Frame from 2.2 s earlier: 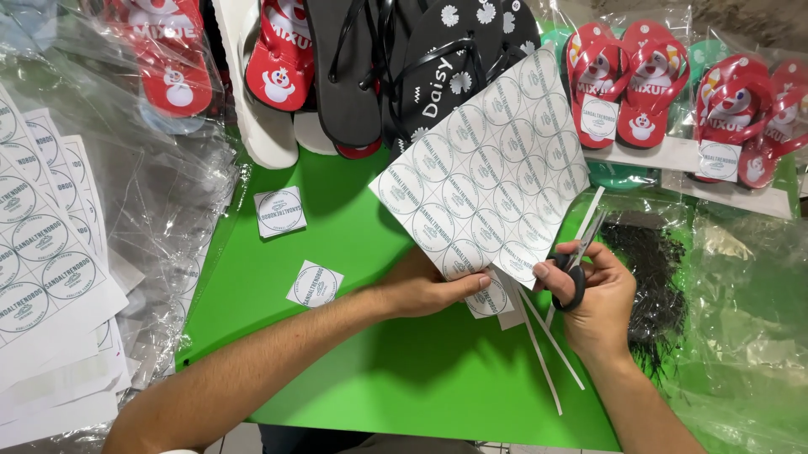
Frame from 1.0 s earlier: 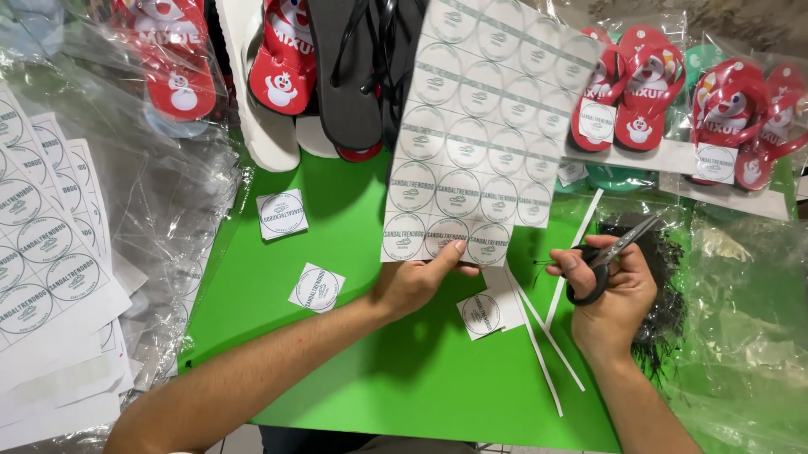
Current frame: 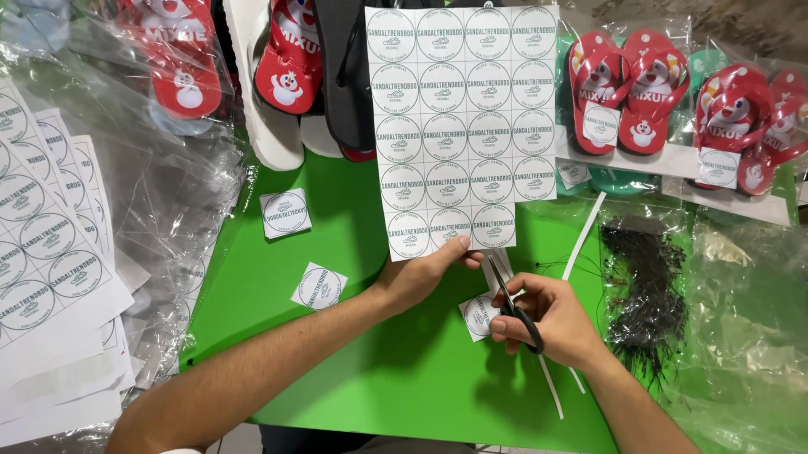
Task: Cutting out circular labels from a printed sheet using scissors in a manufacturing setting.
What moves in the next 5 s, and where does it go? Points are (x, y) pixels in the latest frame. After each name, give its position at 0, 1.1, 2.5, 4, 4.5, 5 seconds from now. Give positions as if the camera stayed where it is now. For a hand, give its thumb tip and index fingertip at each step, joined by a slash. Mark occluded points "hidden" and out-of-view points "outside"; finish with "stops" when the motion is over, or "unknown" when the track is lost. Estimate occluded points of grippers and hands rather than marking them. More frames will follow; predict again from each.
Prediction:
left hand: (465, 240)/(477, 252) (486, 247)/(486, 248) (484, 247)/(483, 253) (484, 245)/(482, 247) (483, 247)/(481, 244) (487, 250)/(489, 273)
right hand: (487, 328)/(493, 306) (485, 314)/(485, 297) (483, 309)/(485, 294) stops

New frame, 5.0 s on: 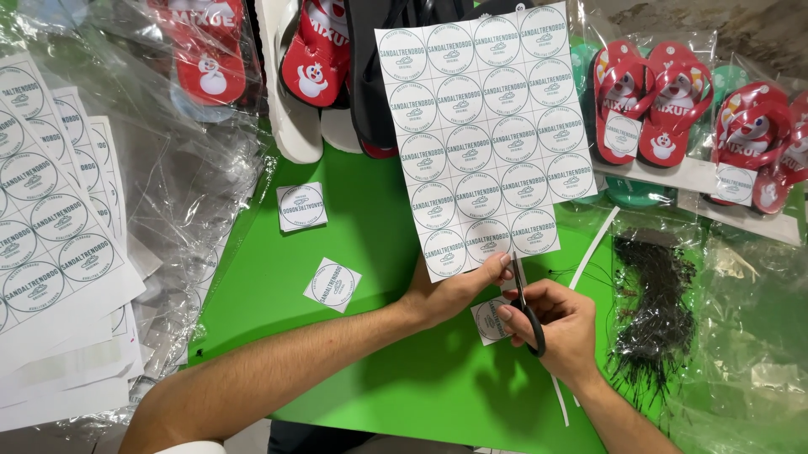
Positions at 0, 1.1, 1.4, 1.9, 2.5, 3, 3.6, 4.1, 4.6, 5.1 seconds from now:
printed sheet of circular labels: (487, 141) (487, 143) (492, 148) (493, 148) (497, 149) (499, 150) (501, 150) stops
left hand: (507, 255)/(508, 278) (508, 260)/(506, 272) (510, 262)/(507, 281) (511, 262)/(508, 281) (511, 265)/(508, 277) (512, 267)/(510, 272) (514, 267)/(512, 275) stops

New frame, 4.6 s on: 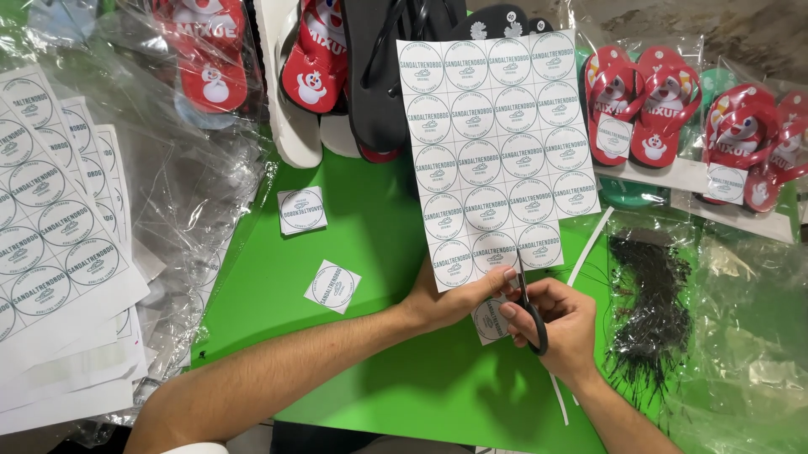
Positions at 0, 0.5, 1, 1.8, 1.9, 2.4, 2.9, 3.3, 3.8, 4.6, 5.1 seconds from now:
printed sheet of circular labels: (497, 156) (499, 157) (508, 151) (520, 142) (520, 142) (519, 143) (524, 143) (527, 143) (531, 144) stops
black-handled scissors: (528, 304) (528, 302) (538, 298) (541, 295) stops
left hand: (512, 269)/(507, 281) (512, 271)/(509, 273) (492, 274)/(506, 250) (498, 253)/(500, 229) (498, 253)/(502, 228) (499, 257)/(502, 240) (502, 261)/(507, 248) (504, 262)/(509, 251) (505, 264)/(510, 255) stops
right hand: (504, 308)/(512, 299) (506, 309)/(513, 299) (515, 304)/(523, 296) (518, 301)/(529, 294) stops

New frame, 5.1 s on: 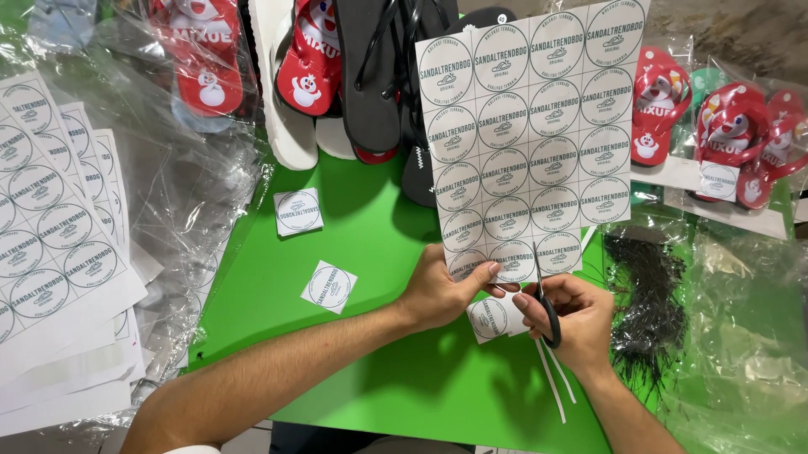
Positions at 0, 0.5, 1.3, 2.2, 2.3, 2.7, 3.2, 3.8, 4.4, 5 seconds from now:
printed sheet of circular labels: (528, 148) (530, 148) (530, 148) (531, 149) (531, 149) (532, 149) (533, 149) (533, 150) (535, 148) (494, 132)
black-handled scissors: (542, 296) (542, 296) (544, 295) (544, 295) (544, 295) (543, 295) (543, 295) (543, 295) (541, 295) (550, 325)
left hand: (500, 266)/(505, 259) (500, 267)/(504, 259) (500, 269)/(505, 261) (501, 270)/(504, 260) (501, 270)/(505, 262) (502, 270)/(506, 262) (503, 270)/(506, 264) (503, 271)/(505, 263) (499, 269)/(503, 257) (479, 256)/(481, 230)
right hand: (518, 297)/(527, 294) (518, 298)/(527, 295) (518, 297)/(528, 294) (519, 298)/(533, 294) (518, 298)/(533, 294) (518, 298)/(534, 293) (519, 298)/(533, 294) (518, 298)/(533, 294) (515, 299)/(531, 296) (522, 329)/(530, 307)

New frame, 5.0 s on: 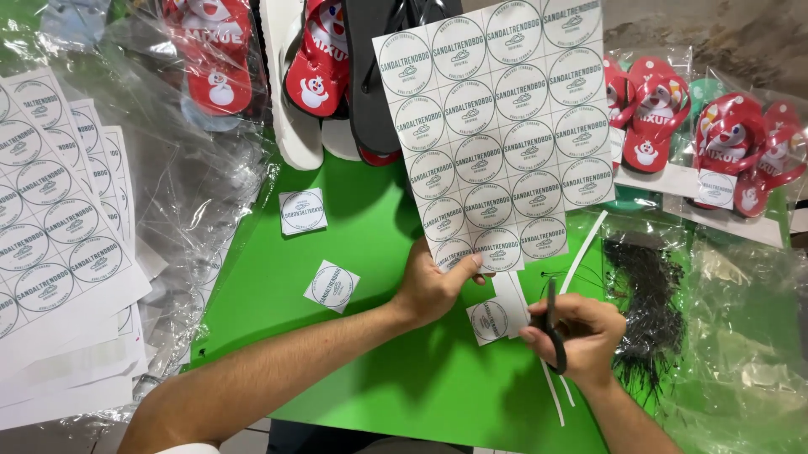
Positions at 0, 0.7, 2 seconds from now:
printed sheet of circular labels: (499, 136) (570, 151) (537, 195)
black-handled scissors: (550, 327) (637, 265) (599, 279)
left hand: (481, 258)/(484, 231) (464, 258)/(461, 254) (500, 283)/(503, 292)
right hand: (524, 330)/(531, 308) (637, 262)/(631, 260) (572, 271)/(598, 274)

